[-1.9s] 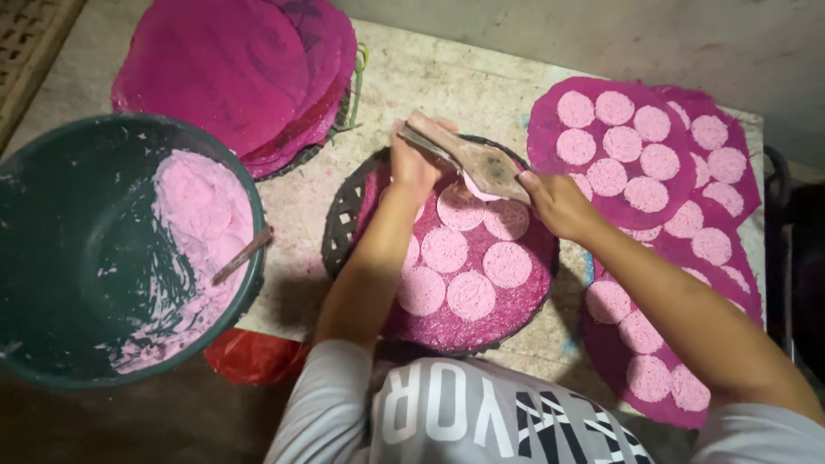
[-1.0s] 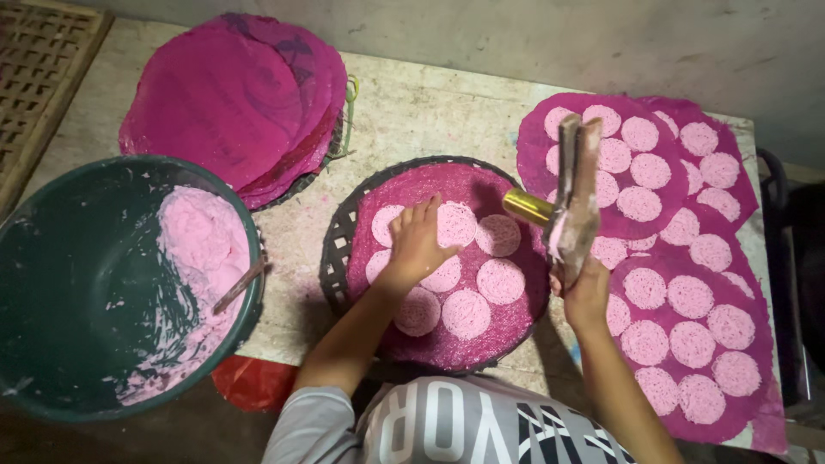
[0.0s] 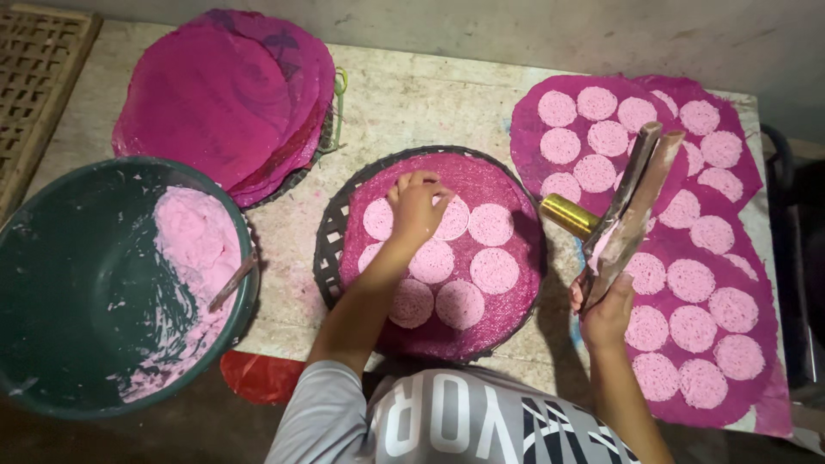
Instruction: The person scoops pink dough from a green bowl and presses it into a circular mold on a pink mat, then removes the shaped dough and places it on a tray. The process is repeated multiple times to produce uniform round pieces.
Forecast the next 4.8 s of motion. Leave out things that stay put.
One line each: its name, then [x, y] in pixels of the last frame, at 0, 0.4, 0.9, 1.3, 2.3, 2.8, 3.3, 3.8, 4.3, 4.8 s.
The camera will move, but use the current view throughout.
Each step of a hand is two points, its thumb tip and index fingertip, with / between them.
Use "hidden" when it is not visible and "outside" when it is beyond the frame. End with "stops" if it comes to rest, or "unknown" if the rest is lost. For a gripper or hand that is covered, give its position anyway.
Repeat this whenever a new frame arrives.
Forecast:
wooden dough press with brass nozzle: [616, 240] [611, 243] [603, 239] [606, 240] [476, 411] [431, 451] [171, 365] [110, 364] [36, 350] [17, 350]
thin white ring mold: [447, 217] [445, 218] [447, 217] [434, 191] [400, 178] stops
long narrow dough spatula: [233, 282] [233, 282] [233, 282] [233, 282] [233, 282] [233, 282] [233, 282] [233, 286] [233, 289] [164, 279]
left hand: [450, 199]/[447, 198] [444, 220]/[442, 189] [455, 242]/[438, 188] [446, 220]/[420, 166] [483, 412]/[493, 416] [285, 411]/[297, 406] [188, 390]/[218, 376] [165, 385]/[175, 368] [82, 352]/[71, 341] [28, 346]/outside
right hand: [633, 274]/[584, 275] [628, 276]/[581, 275] [621, 274]/[576, 276] [622, 276]/[576, 280] [528, 424]/[551, 373] outside/[511, 455] [247, 264]/[227, 265] [156, 345]/[97, 377] [220, 299]/[211, 281] [162, 283]/[144, 274]

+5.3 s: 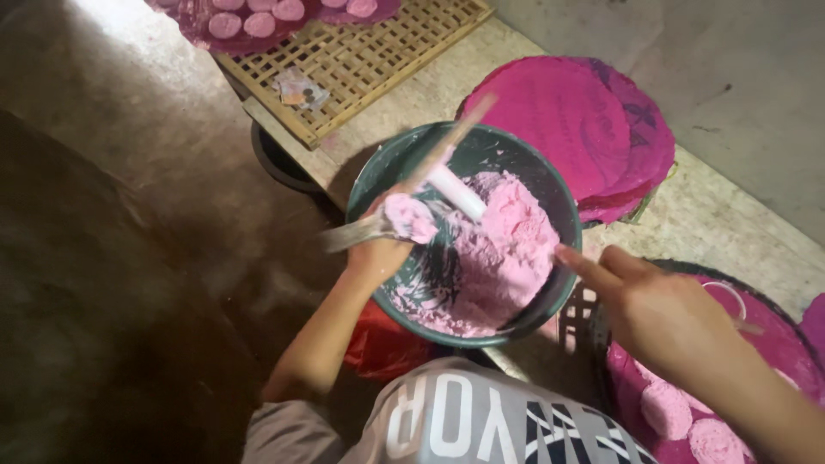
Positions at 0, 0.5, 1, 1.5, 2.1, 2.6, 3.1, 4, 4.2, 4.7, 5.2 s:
wooden dough press with brass nozzle: [407, 210] [418, 201] [417, 195] [421, 197] [462, 232] [460, 236] [429, 215] [438, 212] [392, 186] [569, 338] [636, 430]
long narrow dough spatula: [574, 262] [501, 262] [487, 274] [487, 269] [511, 250] [513, 251] [481, 240] [495, 241] [516, 267] [508, 259] [508, 259]
left hand: [428, 225]/[416, 200] [438, 213]/[427, 189] [428, 214]/[415, 175] [440, 209]/[413, 160] [476, 246]/[470, 197] [465, 255]/[469, 220] [439, 218]/[421, 181] [432, 214]/[416, 166] [413, 201]/[408, 175] [520, 355]/[540, 337] [597, 450]/[617, 420]
right hand: [592, 298]/[543, 245] [540, 305]/[525, 269] [516, 298]/[504, 268] [518, 296]/[505, 267] [534, 270]/[524, 248] [550, 289]/[522, 257] [523, 291]/[509, 249] [529, 277]/[516, 250] [549, 295]/[539, 270] [730, 342]/[665, 261] outside/[755, 427]

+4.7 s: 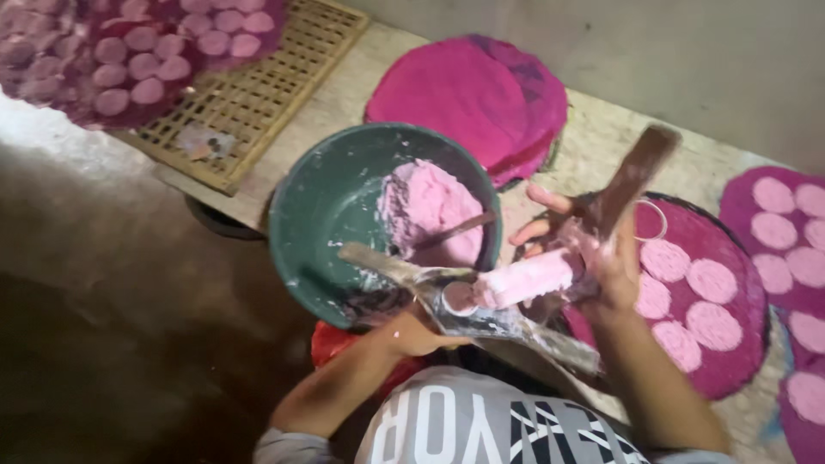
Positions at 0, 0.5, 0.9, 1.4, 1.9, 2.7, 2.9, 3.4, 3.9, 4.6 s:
wooden dough press with brass nozzle: [496, 290] [581, 355] [691, 327] [798, 380] [749, 336] [659, 295] [635, 285] [638, 288] [621, 284] [641, 281]
black woven tray with pink mat and dough rounds: [651, 294] [651, 294] [650, 295] [630, 305] [649, 319] [658, 307] stops
left hand: [469, 320]/[486, 298] [562, 385]/[577, 352] [611, 267]/[608, 242] [521, 254]/[522, 236] [542, 320]/[535, 288] [576, 221]/[592, 217] [547, 215]/[565, 217] [553, 223]/[573, 227] [552, 207]/[564, 216] [572, 207]/[587, 214]
right hand: [601, 248]/[546, 193] [612, 378]/[652, 316] [679, 407]/[670, 365] [730, 422]/[742, 416] [702, 394]/[697, 359] [711, 317]/[691, 372] [678, 308]/[671, 353] [680, 311]/[685, 355] [656, 312]/[652, 342] [676, 308]/[674, 338]

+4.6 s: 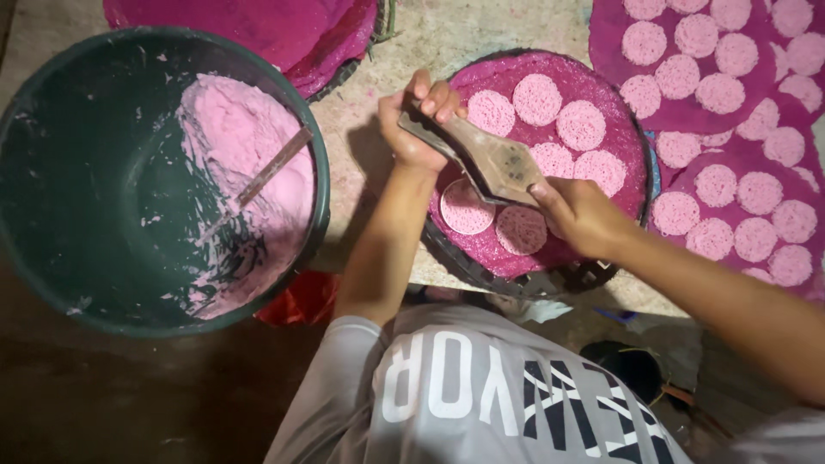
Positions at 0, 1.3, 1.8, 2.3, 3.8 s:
wooden dough press with brass nozzle: [498, 165] [661, 216] [676, 218] [676, 216] [447, 117]
thin white ring mold: [467, 206] [469, 209] [454, 175] [444, 150] [443, 173]
left hand: [399, 91]/[419, 97] [467, 237]/[481, 193] [470, 214]/[446, 135] [445, 164]/[427, 101] [352, 53]/[364, 75]
right hand: [537, 187]/[543, 212] [674, 268]/[612, 229] [680, 273]/[627, 228] [679, 277]/[625, 230] [488, 126]/[502, 148]

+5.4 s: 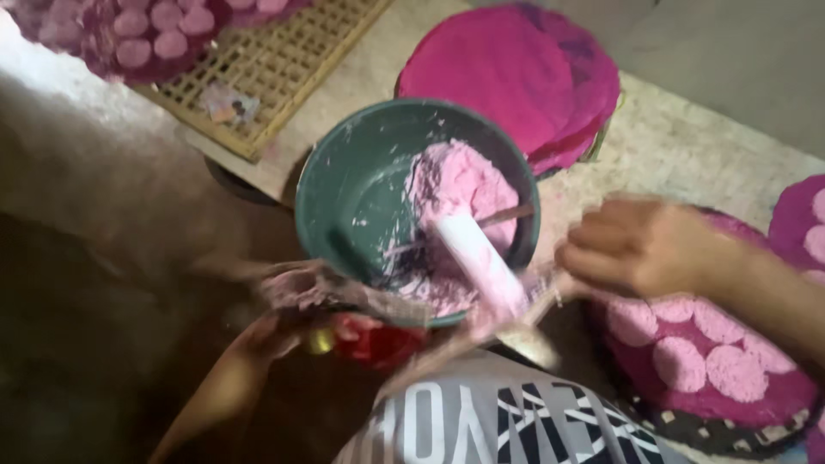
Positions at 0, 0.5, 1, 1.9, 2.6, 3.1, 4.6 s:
wooden dough press with brass nozzle: [400, 307] [351, 228] [344, 236] [342, 224] [428, 215] [403, 214] [371, 184]
long narrow dough spatula: [477, 224] [463, 211] [487, 137] [469, 217] [493, 204] [484, 211] [416, 169]
left hand: [398, 348]/[427, 339] [376, 246]/[370, 228] [375, 251]/[374, 242] [370, 231]/[352, 213] [431, 229]/[429, 195] [418, 233]/[413, 208] [376, 173]/[351, 141]
right hand: [559, 284]/[566, 266] [481, 214]/[461, 198] [507, 153]/[509, 147] [479, 230]/[462, 218] [491, 220]/[489, 210] [511, 230]/[481, 196] [473, 215]/[450, 179]

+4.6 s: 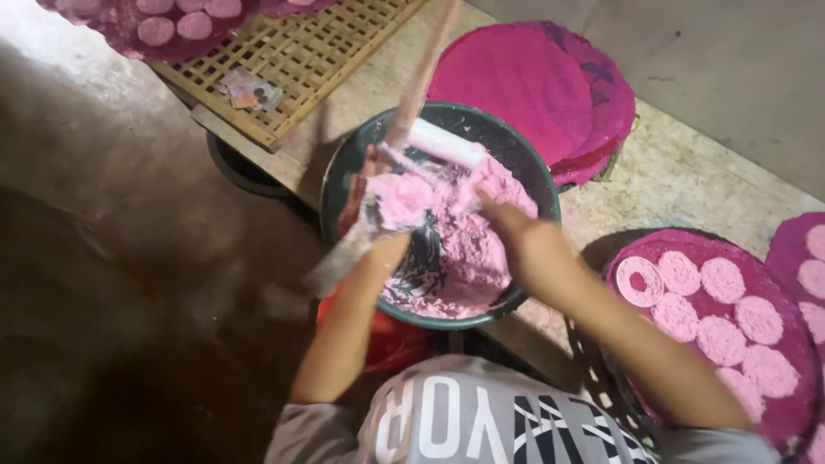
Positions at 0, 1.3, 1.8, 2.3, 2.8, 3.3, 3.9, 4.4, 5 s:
wooden dough press with brass nozzle: [397, 193] [352, 135] [606, 312] [662, 355] [703, 322] [675, 287] [688, 300] [764, 370] [805, 418]
long narrow dough spatula: [451, 183] [507, 247] [528, 248] stops
left hand: [402, 183]/[382, 150] [383, 169]/[381, 165] [551, 335]/[571, 308] [651, 399]/[673, 365] [659, 202]/[704, 197] [616, 181]/[626, 191] [603, 250]/[606, 245] [602, 303]/[618, 287] [594, 306]/[623, 287]
right hand: [502, 233]/[482, 195] [522, 257]/[510, 237] [761, 337]/[769, 260] [715, 395]/[740, 332] [748, 358]/[691, 375] [705, 312]/[678, 355] [738, 333]/[674, 348] [797, 441]/[700, 362] outside/[741, 396]

